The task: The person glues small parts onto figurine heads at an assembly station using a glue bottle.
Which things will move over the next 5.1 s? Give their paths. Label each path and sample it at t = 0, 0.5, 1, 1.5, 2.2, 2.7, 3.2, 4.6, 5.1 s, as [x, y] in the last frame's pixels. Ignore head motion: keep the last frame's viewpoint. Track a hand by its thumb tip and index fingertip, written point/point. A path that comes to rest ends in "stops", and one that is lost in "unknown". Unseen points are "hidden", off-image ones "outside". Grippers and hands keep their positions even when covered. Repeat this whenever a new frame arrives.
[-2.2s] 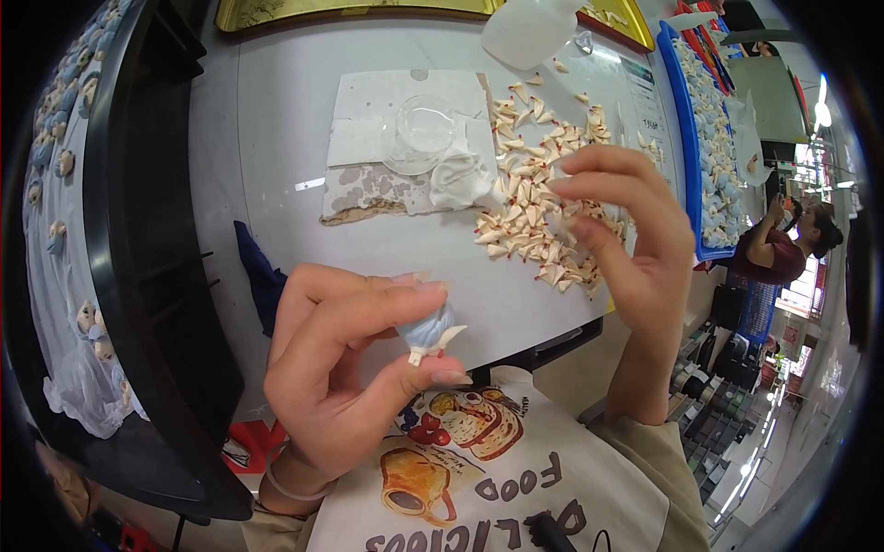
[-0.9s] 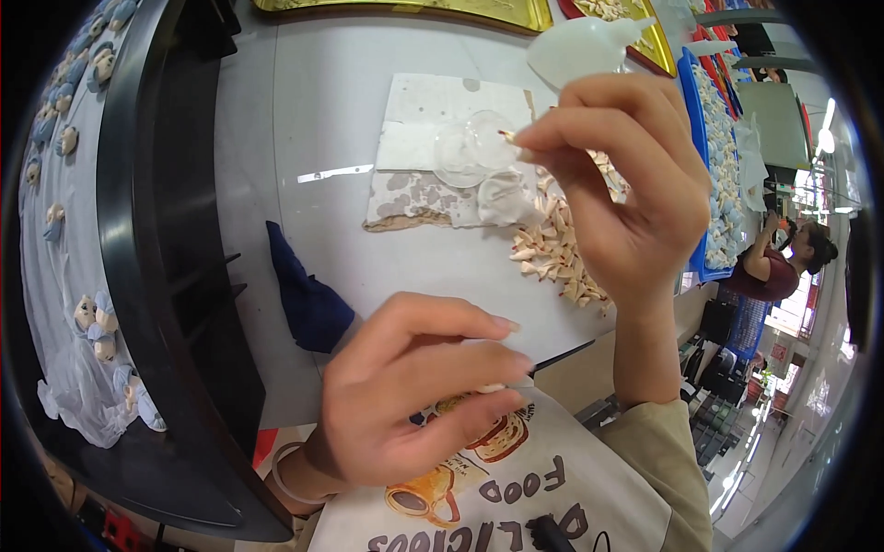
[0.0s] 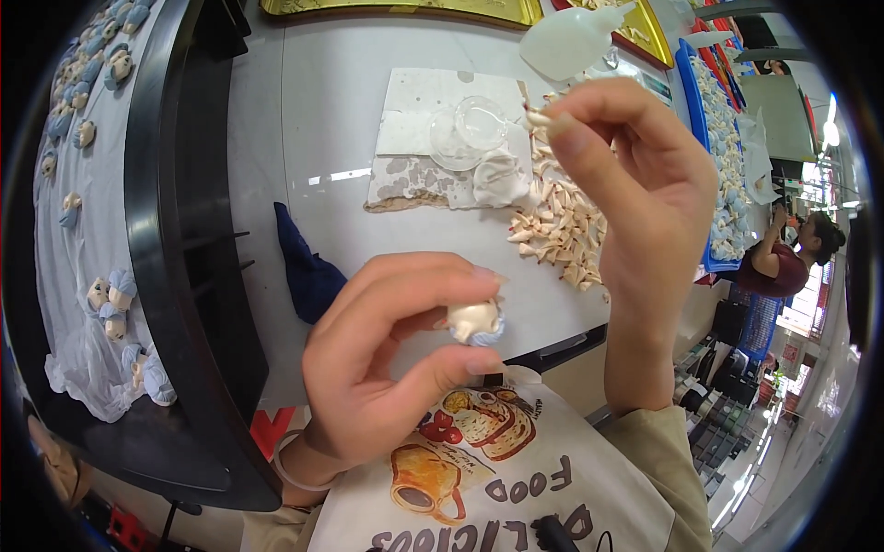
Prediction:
blue-haired figurine head: [475, 322] [459, 320] [451, 322] [658, 237] [729, 201] hidden hidden hidden hidden
blue-haired figurine head: hidden hidden hidden hidden hidden hidden hidden [526, 382] [502, 330]
small cream pointed ear: [539, 120] [486, 319] [476, 316] hidden hidden hidden hidden hidden hidden
small cream pointed ear: hidden hidden hidden hidden hidden hidden hidden [594, 126] [483, 137]
left hand: [482, 358]/[483, 284] [476, 369]/[452, 275] [476, 374]/[447, 283] [485, 372]/[413, 218] [433, 384]/[448, 329] [93, 341]/[86, 268] [135, 375]/[96, 277] [520, 415]/[555, 364] [498, 364]/[521, 297]
right hand: [554, 135]/[557, 124] [502, 336]/[514, 302] [488, 332]/[494, 305] [465, 341]/[449, 296] [728, 207]/[729, 185] [700, 190]/[703, 179] [668, 186]/[674, 177] [607, 135]/[612, 122] [488, 128]/[487, 89]

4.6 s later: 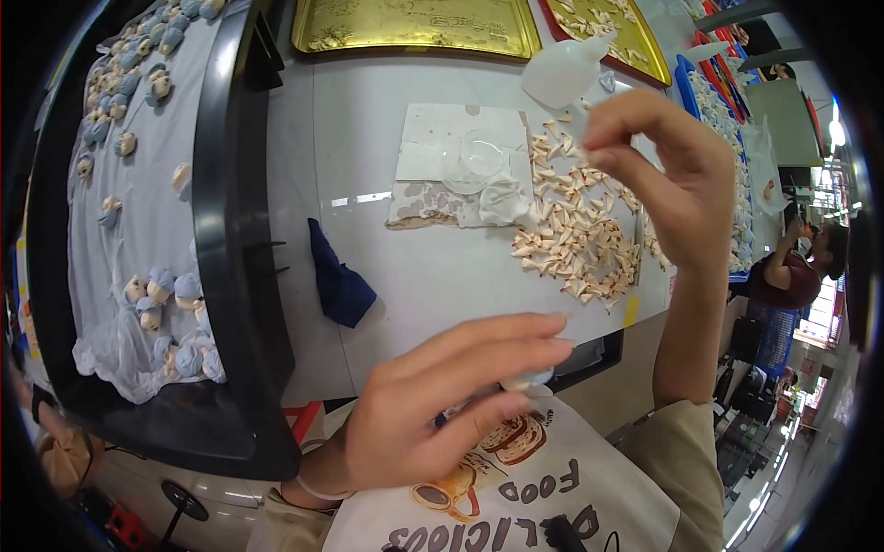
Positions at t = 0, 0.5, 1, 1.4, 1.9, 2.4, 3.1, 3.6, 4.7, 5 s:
blue-haired figurine head: [526, 377] [506, 332] [494, 324] [479, 315] [454, 305] [468, 316] [461, 316] [459, 308] [466, 312] [468, 313]
small cream pointed ear: [583, 149] [487, 164] [475, 141] [520, 295] [530, 331] [490, 329] [486, 321] [482, 317] [491, 319] [495, 318]
left hand: [521, 408]/[552, 360] [503, 363]/[522, 302] [492, 351]/[509, 291] [473, 349]/[486, 280] [490, 358]/[449, 273] [472, 357]/[466, 281] [487, 360]/[452, 291] [470, 343]/[458, 280] [472, 344]/[469, 282] [476, 347]/[473, 281]
right hand: [595, 156]/[598, 144] [492, 155]/[489, 123] [495, 146]/[481, 114] [508, 310]/[555, 259] [521, 337]/[549, 312] [489, 335]/[517, 310] [542, 295]/[559, 271] [601, 251]/[599, 232] [632, 231]/[629, 213] [632, 234]/[634, 216]

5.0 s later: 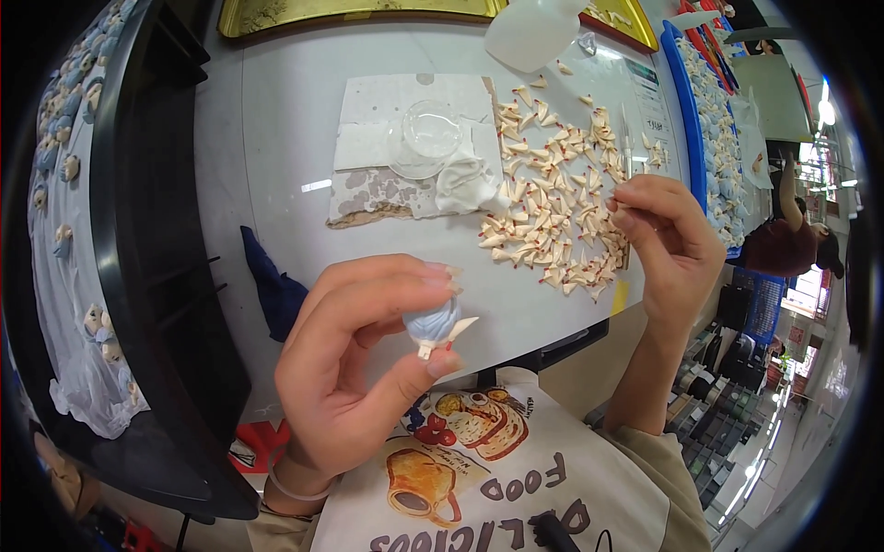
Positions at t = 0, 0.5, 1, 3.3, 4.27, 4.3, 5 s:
blue-haired figurine head: [431, 323] [442, 339] [458, 335] [413, 329] [415, 328] [416, 328] [670, 216]
small cream pointed ear: [463, 327] [460, 347] hidden [386, 329] [390, 326] [390, 326] hidden
small cream pointed ear: [615, 206] [639, 177] [481, 98] [450, 334] [433, 320] [434, 320] hidden
left hand: [444, 360]/[433, 287] [456, 375]/[450, 309] [463, 381]/[480, 350] [427, 370]/[363, 275] [428, 363]/[385, 304] [428, 363]/[385, 301] [417, 367]/[352, 244]
right hand: [622, 215]/[625, 195] [640, 185]/[652, 164] [515, 119]/[504, 88] [447, 372]/[467, 310] [433, 360]/[455, 314] [432, 358]/[454, 312] [573, 257]/[589, 216]

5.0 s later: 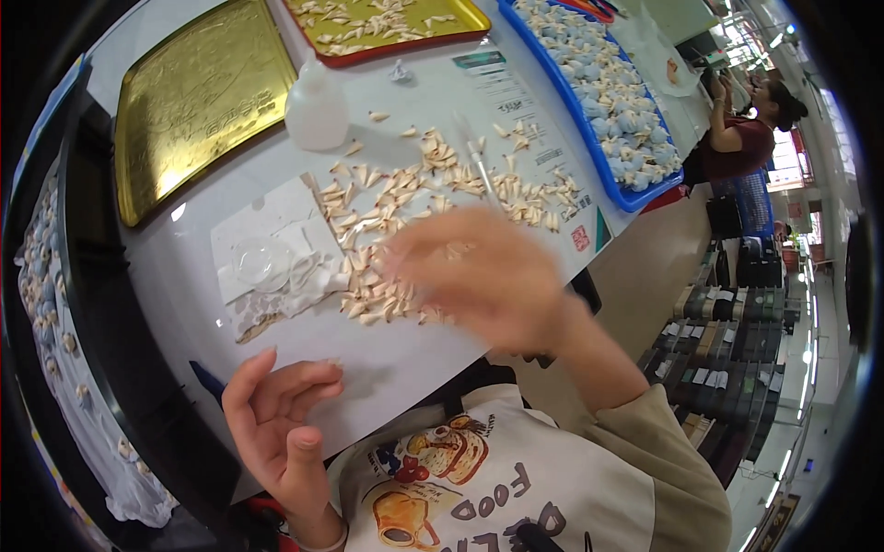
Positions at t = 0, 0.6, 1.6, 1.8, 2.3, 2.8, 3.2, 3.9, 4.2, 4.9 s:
blue-haired figurine head: [544, 197] [627, 122] hidden hidden hidden hidden hidden hidden hidden hidden
blue-haired figurine head: hidden hidden hidden hidden hidden [144, 475] [377, 541] [333, 420] [357, 422] [354, 415]
small cream pointed ear: hidden hidden hidden hidden hidden hidden [555, 131] [302, 215] [283, 244] [267, 252]
left hand: [312, 426]/[258, 349] [346, 497]/[326, 471] [168, 460]/[153, 460] [185, 472]/[170, 454] [192, 483]/[165, 443] [176, 478]/[141, 456] outside/[389, 540] [344, 444]/[333, 392] [368, 448]/[351, 405] [376, 451]/[346, 400]
right hand: [435, 292]/[411, 260] [630, 133]/[627, 110] [564, 131]/[566, 124] [573, 131]/[571, 121] [592, 129]/[580, 113] [579, 137]/[572, 128] [562, 134]/[562, 121] [321, 205]/[316, 182] [297, 240]/[286, 220] [282, 237]/[274, 221]

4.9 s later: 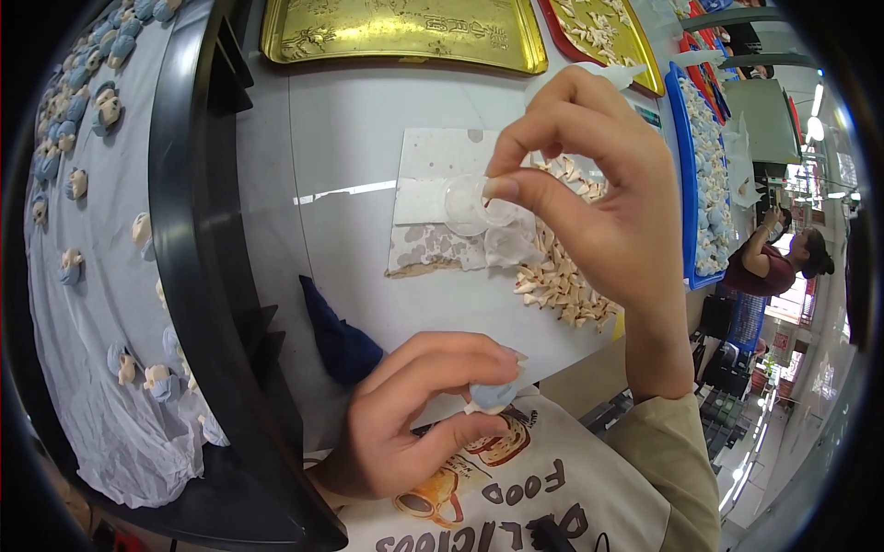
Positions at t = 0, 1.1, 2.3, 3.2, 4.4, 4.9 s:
blue-haired figurine head: [493, 393] [477, 383] [477, 378] [497, 405] [465, 391] [470, 406]
small cream pointed ear: [489, 195] [496, 391] [495, 386] hidden [439, 401] [442, 395]
small cream pointed ear: hidden hidden [623, 245] [503, 213] [492, 386] [491, 380]
left hand: [496, 432]/[501, 378] [497, 414]/[480, 360] [497, 407]/[483, 354] [495, 416]/[491, 385] [493, 430]/[464, 355] [495, 426]/[417, 325]
right hand: [514, 190]/[527, 173] [497, 380]/[521, 379] [632, 250]/[638, 241] [546, 213]/[544, 205] [495, 386]/[510, 383] [474, 411]/[482, 381]

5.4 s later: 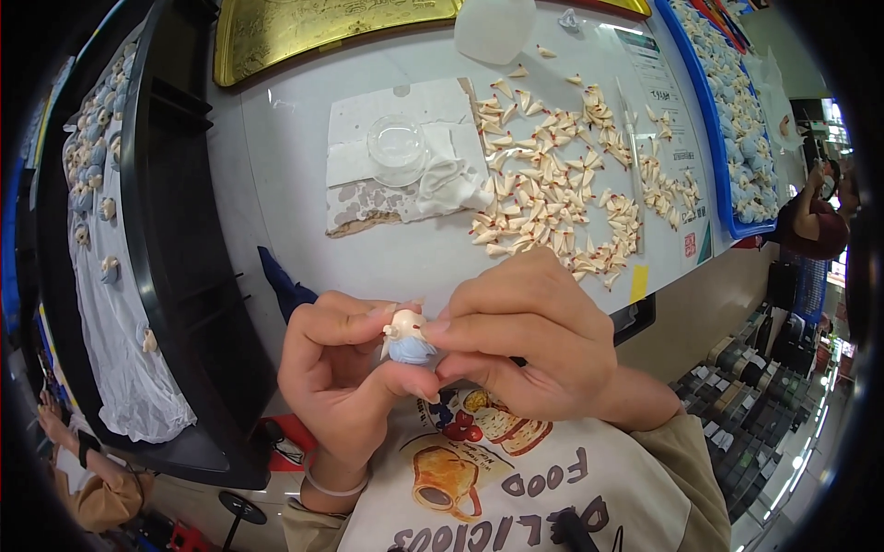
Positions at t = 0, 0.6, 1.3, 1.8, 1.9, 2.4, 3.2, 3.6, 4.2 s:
blue-haired figurine head: [409, 339] [408, 333] [429, 340] [750, 159] [748, 156] [751, 153] hidden hidden hidden
left hand: [441, 385]/[369, 326] [439, 381]/[374, 321] [429, 379]/[346, 265] [401, 336]/[388, 290] [393, 335]/[384, 296] [406, 512]/[404, 480] [215, 393]/[187, 323] [229, 371]/[201, 300] [231, 402]/[208, 367]
right hand: [437, 374]/[440, 330] [442, 369]/[441, 326] [425, 365]/[395, 336] [747, 163]/[748, 139] [746, 163]/[746, 139] [756, 182]/[758, 146] [708, 170]/[713, 164] [725, 170]/[724, 164] [717, 176]/[714, 163]

